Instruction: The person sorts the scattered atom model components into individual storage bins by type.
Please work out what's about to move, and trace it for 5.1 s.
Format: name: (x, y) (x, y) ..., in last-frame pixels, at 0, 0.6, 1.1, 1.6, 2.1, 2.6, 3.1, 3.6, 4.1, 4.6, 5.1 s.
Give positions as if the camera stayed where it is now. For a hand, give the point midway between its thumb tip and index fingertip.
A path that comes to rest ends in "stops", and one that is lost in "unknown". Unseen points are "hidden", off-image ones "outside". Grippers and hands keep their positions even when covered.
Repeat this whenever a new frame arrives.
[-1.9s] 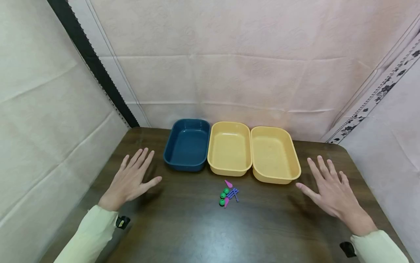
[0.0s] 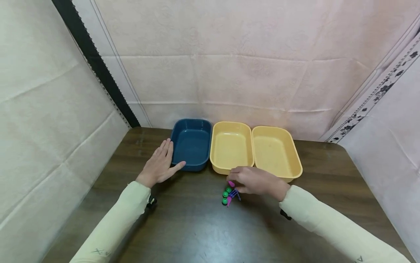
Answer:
green atom ball: (228, 190) (228, 190) (229, 190) (230, 187) (229, 178) (224, 161) (214, 150) (206, 148) (174, 160) stops
right hand: (229, 187) (227, 192) (228, 192) (229, 190) (227, 181) (224, 165) (213, 153) (203, 151) (201, 148) (216, 160) (223, 185)

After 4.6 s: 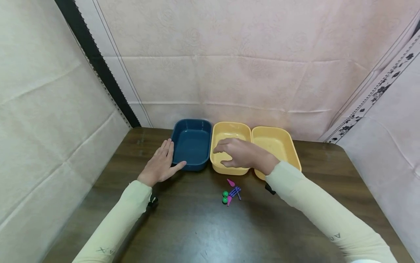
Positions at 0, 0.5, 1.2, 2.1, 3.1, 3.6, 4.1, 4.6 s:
green atom ball: (226, 194) (226, 194) (225, 194) (225, 193) (226, 185) (220, 172) (211, 161) (203, 153)
right hand: (216, 159) (223, 184) (224, 196) (223, 197) (224, 189) (217, 175) (209, 165) (200, 157)

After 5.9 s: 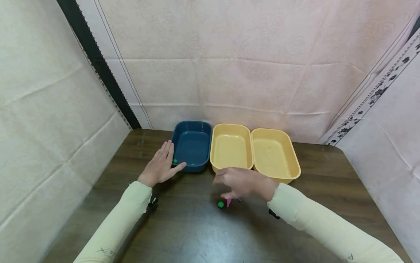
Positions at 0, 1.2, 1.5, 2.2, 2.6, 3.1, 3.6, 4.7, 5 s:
green atom ball: (221, 205) (222, 192) (220, 179) (208, 155) (207, 151) (199, 158) hidden hidden hidden
right hand: (215, 191) (220, 197) (217, 183) (205, 159) (202, 154) (201, 148) (222, 165) (239, 200) (240, 201)

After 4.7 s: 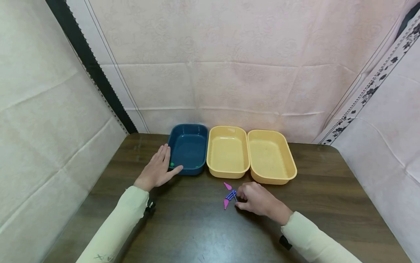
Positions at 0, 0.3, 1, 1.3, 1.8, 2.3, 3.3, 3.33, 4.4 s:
purple bond stick: (235, 197) (235, 197) (235, 195) (236, 193) (239, 181) (237, 162) (224, 154) stops
right hand: (236, 202) (237, 202) (237, 201) (238, 197) (241, 183) (241, 164) (239, 168) (239, 170) (236, 196)

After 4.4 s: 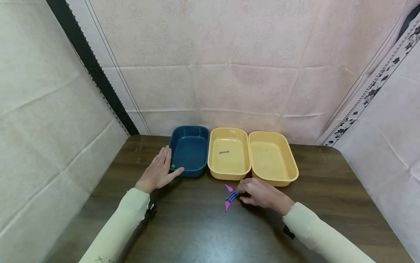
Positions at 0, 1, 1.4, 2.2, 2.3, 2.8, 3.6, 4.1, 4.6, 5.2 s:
purple bond stick: (234, 198) (237, 201) (241, 194) (242, 169) (241, 166) (234, 157) (228, 170) hidden hidden hidden
right hand: (237, 198) (242, 201) (246, 195) (247, 171) (245, 168) (238, 159) (238, 176) (236, 195) (236, 198) (235, 199)

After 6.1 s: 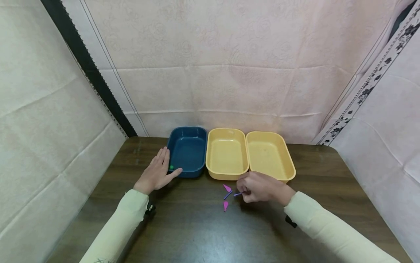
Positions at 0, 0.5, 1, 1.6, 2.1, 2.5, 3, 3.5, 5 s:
purple bond stick: (239, 194) (238, 179) (235, 167) (230, 162) (227, 167) (227, 167) (227, 167) hidden hidden
purple bond stick: (228, 195) (228, 195) (228, 195) (228, 195) (228, 195) (228, 195) (228, 195) (228, 195) (235, 186)
right hand: (243, 195) (244, 181) (240, 170) (234, 164) (234, 164) (236, 175) (233, 190) (231, 194) (241, 186)

